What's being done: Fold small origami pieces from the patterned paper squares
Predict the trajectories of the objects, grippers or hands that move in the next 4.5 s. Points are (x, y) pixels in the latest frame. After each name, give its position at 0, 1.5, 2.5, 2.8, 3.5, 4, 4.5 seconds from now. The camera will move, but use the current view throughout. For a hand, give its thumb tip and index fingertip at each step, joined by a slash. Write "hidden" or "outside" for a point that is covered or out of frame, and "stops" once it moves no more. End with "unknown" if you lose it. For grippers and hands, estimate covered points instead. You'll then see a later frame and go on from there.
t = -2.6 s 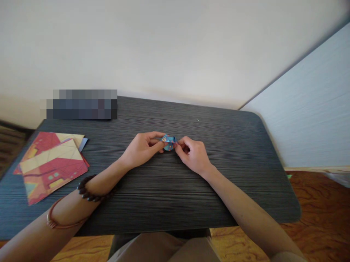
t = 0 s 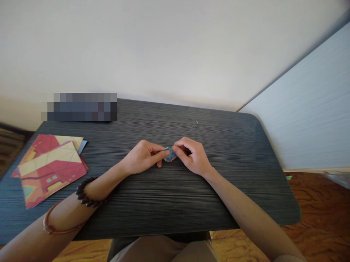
blue patterned origami piece: (170, 154) (168, 149) (169, 146) (170, 149) (169, 151) (169, 145) (168, 137)
left hand: (170, 154)/(162, 167) (167, 146)/(167, 147) (169, 150)/(167, 150) (167, 144)/(169, 143) (166, 145)/(166, 145) (162, 140)/(161, 140) (154, 132)/(153, 134)
right hand: (174, 149)/(174, 153) (172, 151)/(174, 157) (172, 152)/(178, 160) (172, 154)/(178, 159) (175, 147)/(174, 148) (179, 143)/(177, 143) (185, 139)/(184, 137)

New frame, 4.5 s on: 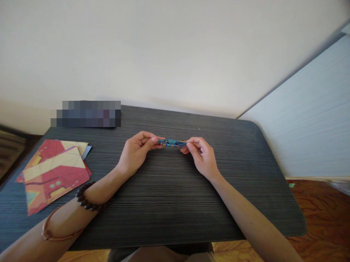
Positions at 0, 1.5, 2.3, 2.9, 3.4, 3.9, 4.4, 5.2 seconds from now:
blue patterned origami piece: (172, 143) (172, 149) (171, 153) stops
left hand: (158, 138)/(157, 139) (166, 152)/(165, 149) (168, 155)/(167, 150) (168, 156)/(170, 155) (166, 156)/(166, 154) (166, 155)/(166, 154) (172, 156)/(165, 154) (165, 155)/(162, 154)
right hand: (188, 145)/(187, 143) (180, 152)/(179, 152) (177, 153)/(178, 148) (177, 154)/(175, 153) (179, 153)/(177, 154) (177, 155)/(178, 155) (176, 156)/(177, 155) (181, 155)/(177, 154)

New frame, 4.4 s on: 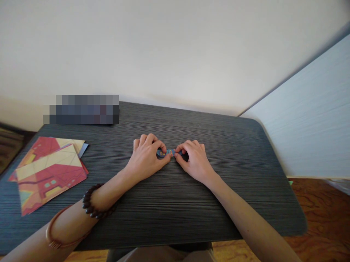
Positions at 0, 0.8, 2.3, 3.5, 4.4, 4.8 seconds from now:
left hand: (171, 155)/(165, 153) (164, 154)/(161, 153) (158, 153)/(163, 155) (167, 156)/(164, 152) stops

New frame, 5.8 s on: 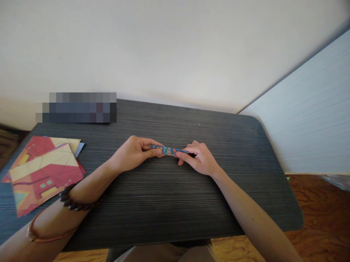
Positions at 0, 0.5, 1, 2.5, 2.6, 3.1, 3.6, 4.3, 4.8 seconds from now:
blue patterned origami piece: (169, 151) (170, 156) (169, 150) (167, 163) (168, 158) (170, 155) (170, 156) (169, 151) (169, 151)
left hand: (163, 152)/(165, 148) (169, 156)/(169, 156) (162, 151)/(164, 147) (165, 156)/(168, 155) (164, 154)/(167, 154) (165, 157)/(168, 155) (165, 157)/(169, 153) (164, 148)/(163, 149) (165, 151)/(167, 149)
right hand: (176, 155)/(179, 164) (174, 159)/(175, 161) (178, 153)/(176, 154) (173, 163)/(176, 159) (174, 161)/(178, 159) (175, 158)/(176, 156) (178, 155)/(175, 154) (174, 152)/(174, 150) (175, 152)/(175, 153)

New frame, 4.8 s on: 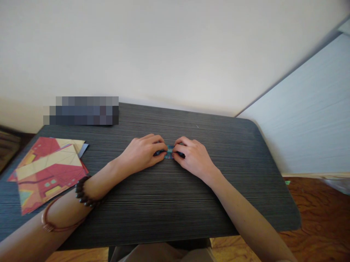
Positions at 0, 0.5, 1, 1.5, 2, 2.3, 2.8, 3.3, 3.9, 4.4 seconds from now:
blue patterned origami piece: (169, 152) (169, 152) (168, 150) (168, 148) (166, 147) (168, 146) (167, 146) (166, 142) (186, 132) (238, 127)
left hand: (165, 152)/(167, 151) (165, 152)/(166, 152) (158, 151)/(161, 150) (158, 149)/(161, 148) (158, 148)/(159, 144) (157, 146)/(157, 145) (157, 145)/(159, 147) (156, 143)/(157, 138) (162, 146)/(157, 148) (173, 153)/(166, 154)
right hand: (174, 153)/(174, 154) (174, 152)/(172, 154) (175, 157)/(170, 151) (178, 155)/(177, 147) (176, 150)/(175, 149) (178, 152)/(177, 143) (178, 148)/(178, 149) (181, 145)/(178, 143) (202, 135)/(199, 131) (250, 127)/(248, 124)

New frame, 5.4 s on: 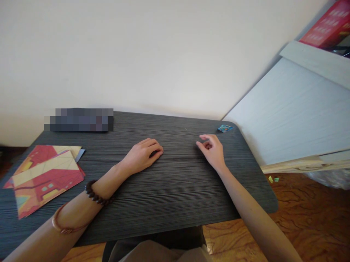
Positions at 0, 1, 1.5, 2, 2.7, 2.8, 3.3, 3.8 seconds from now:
red and cream patterned paper square: hidden (47, 178) (52, 173) (53, 174) (149, 156) (157, 155) (165, 141) (165, 144)
left hand: (162, 153)/(163, 153) (82, 178)/(80, 172) (70, 172)/(64, 165) (85, 174)/(78, 174) (152, 170)/(154, 169) (162, 173)/(161, 169) (156, 144)/(148, 127) (153, 146)/(152, 138)
right hand: (200, 143)/(201, 138) (147, 150)/(145, 143) (147, 151)/(144, 144) (147, 150)/(144, 144) (163, 144)/(157, 145) (167, 149)/(164, 144) (177, 141)/(175, 138) (177, 144)/(174, 139)

